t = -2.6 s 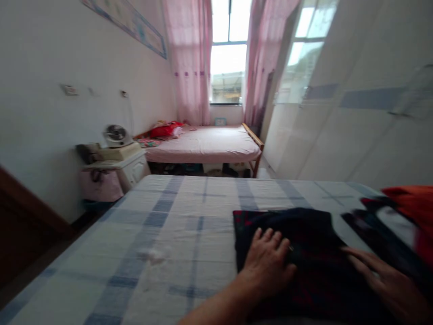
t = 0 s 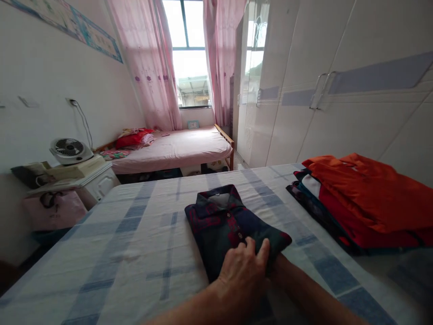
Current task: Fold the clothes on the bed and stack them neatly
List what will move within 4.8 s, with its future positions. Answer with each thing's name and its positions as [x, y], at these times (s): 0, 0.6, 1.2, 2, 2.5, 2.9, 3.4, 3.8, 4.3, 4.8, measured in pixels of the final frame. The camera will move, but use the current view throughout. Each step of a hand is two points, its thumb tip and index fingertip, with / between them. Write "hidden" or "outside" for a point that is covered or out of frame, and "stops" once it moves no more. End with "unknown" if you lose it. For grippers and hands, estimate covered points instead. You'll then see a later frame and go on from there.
dark plaid shirt: [230, 227] [231, 236] [305, 118] [378, 188] stops
left hand: [265, 267]/[269, 234] [221, 246]/[225, 233] [203, 229]/[207, 221] unknown
right hand: [240, 242]/[233, 229] [247, 249]/[242, 247] [332, 102]/[336, 96] outside [325, 182]/[327, 171] [321, 178]/[318, 170] [253, 225]/[250, 215] stops

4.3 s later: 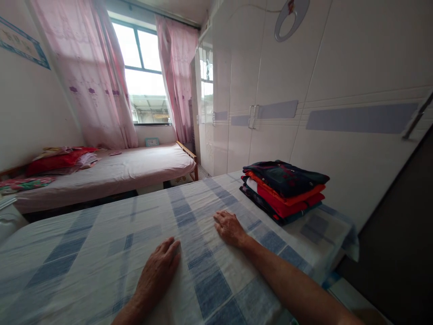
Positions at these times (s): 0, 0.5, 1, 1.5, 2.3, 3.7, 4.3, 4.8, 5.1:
dark plaid shirt: [284, 178] [284, 178] [284, 178] [284, 177] [213, 219] hidden [77, 303] outside outside
right hand: [215, 225]/[212, 218] [216, 225]/[212, 218] [268, 178]/[265, 170] [292, 176]/[293, 174] [178, 257]/[176, 259] [239, 217]/[235, 216] [239, 217]/[235, 217] [238, 217]/[233, 218] [255, 195]/[249, 192]

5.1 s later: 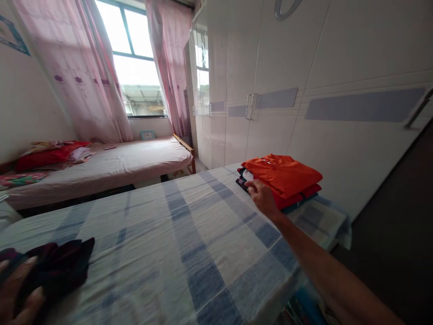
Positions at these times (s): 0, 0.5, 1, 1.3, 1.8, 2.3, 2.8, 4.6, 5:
orange shirt: [283, 173] [282, 173] [245, 174] [190, 198] [184, 242] [119, 235] [48, 304] outside outside
red, white and black jacket: [288, 198] [288, 198] [288, 198] [288, 198] [288, 198] [288, 198] [288, 198] [288, 198] [281, 184]
right hand: [250, 187]/[244, 184] [265, 172]/[267, 165] [228, 163]/[231, 163] [194, 140]/[200, 138] [196, 203]/[193, 209] [224, 206]/[221, 206] [224, 208]/[220, 208] [225, 207]/[220, 206] [264, 172]/[266, 165]

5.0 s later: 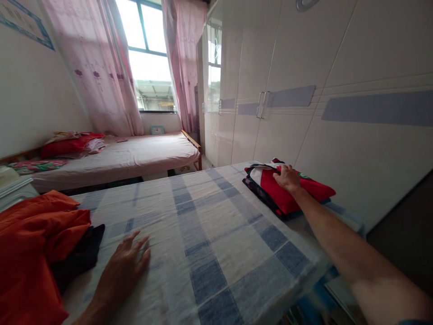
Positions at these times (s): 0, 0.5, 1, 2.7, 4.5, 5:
red, white and black jacket: [292, 188] [289, 187] [209, 168] [135, 258] hidden [22, 256]
teal varsity jacket: [302, 212] [302, 212] [302, 212] [302, 212] [302, 212] [287, 190]
left hand: [148, 250]/[148, 238] [147, 250]/[148, 240] [136, 244]/[137, 231] [67, 194]/[80, 198] unknown
right hand: [274, 174]/[276, 167] [261, 177]/[261, 176] [219, 117]/[224, 116] [245, 200]/[241, 200] [244, 201]/[240, 201] [285, 185]/[287, 185]

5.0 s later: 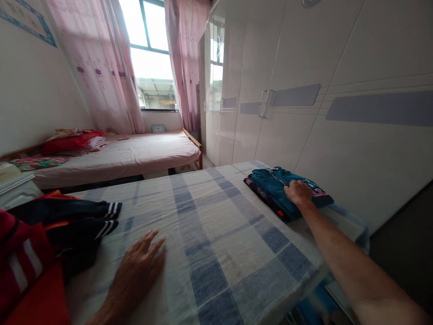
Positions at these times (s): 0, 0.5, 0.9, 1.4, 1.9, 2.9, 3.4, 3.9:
teal varsity jacket: [290, 190] [286, 190] [272, 173] [177, 237] [189, 238] [122, 248] [2, 293] outside
left hand: [162, 253]/[165, 239] [161, 252]/[165, 241] [157, 252]/[164, 241] [142, 255]/[145, 233] [158, 230]/[155, 231] [90, 195]/[95, 195] unknown
right hand: [287, 185]/[289, 185] [285, 189]/[291, 191] [267, 152]/[272, 157] [193, 176]/[198, 181] [217, 209]/[216, 213] stops

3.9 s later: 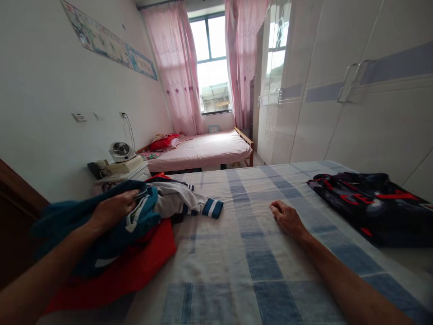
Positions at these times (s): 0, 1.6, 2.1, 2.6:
teal varsity jacket: [118, 221] [162, 187] stops
left hand: [129, 191]/[131, 186] [211, 220]/[210, 211] [210, 221]/[211, 212] [210, 218]/[212, 209]
right hand: [271, 207]/[270, 210] [345, 194]/[342, 190] [394, 213]/[394, 214] unknown

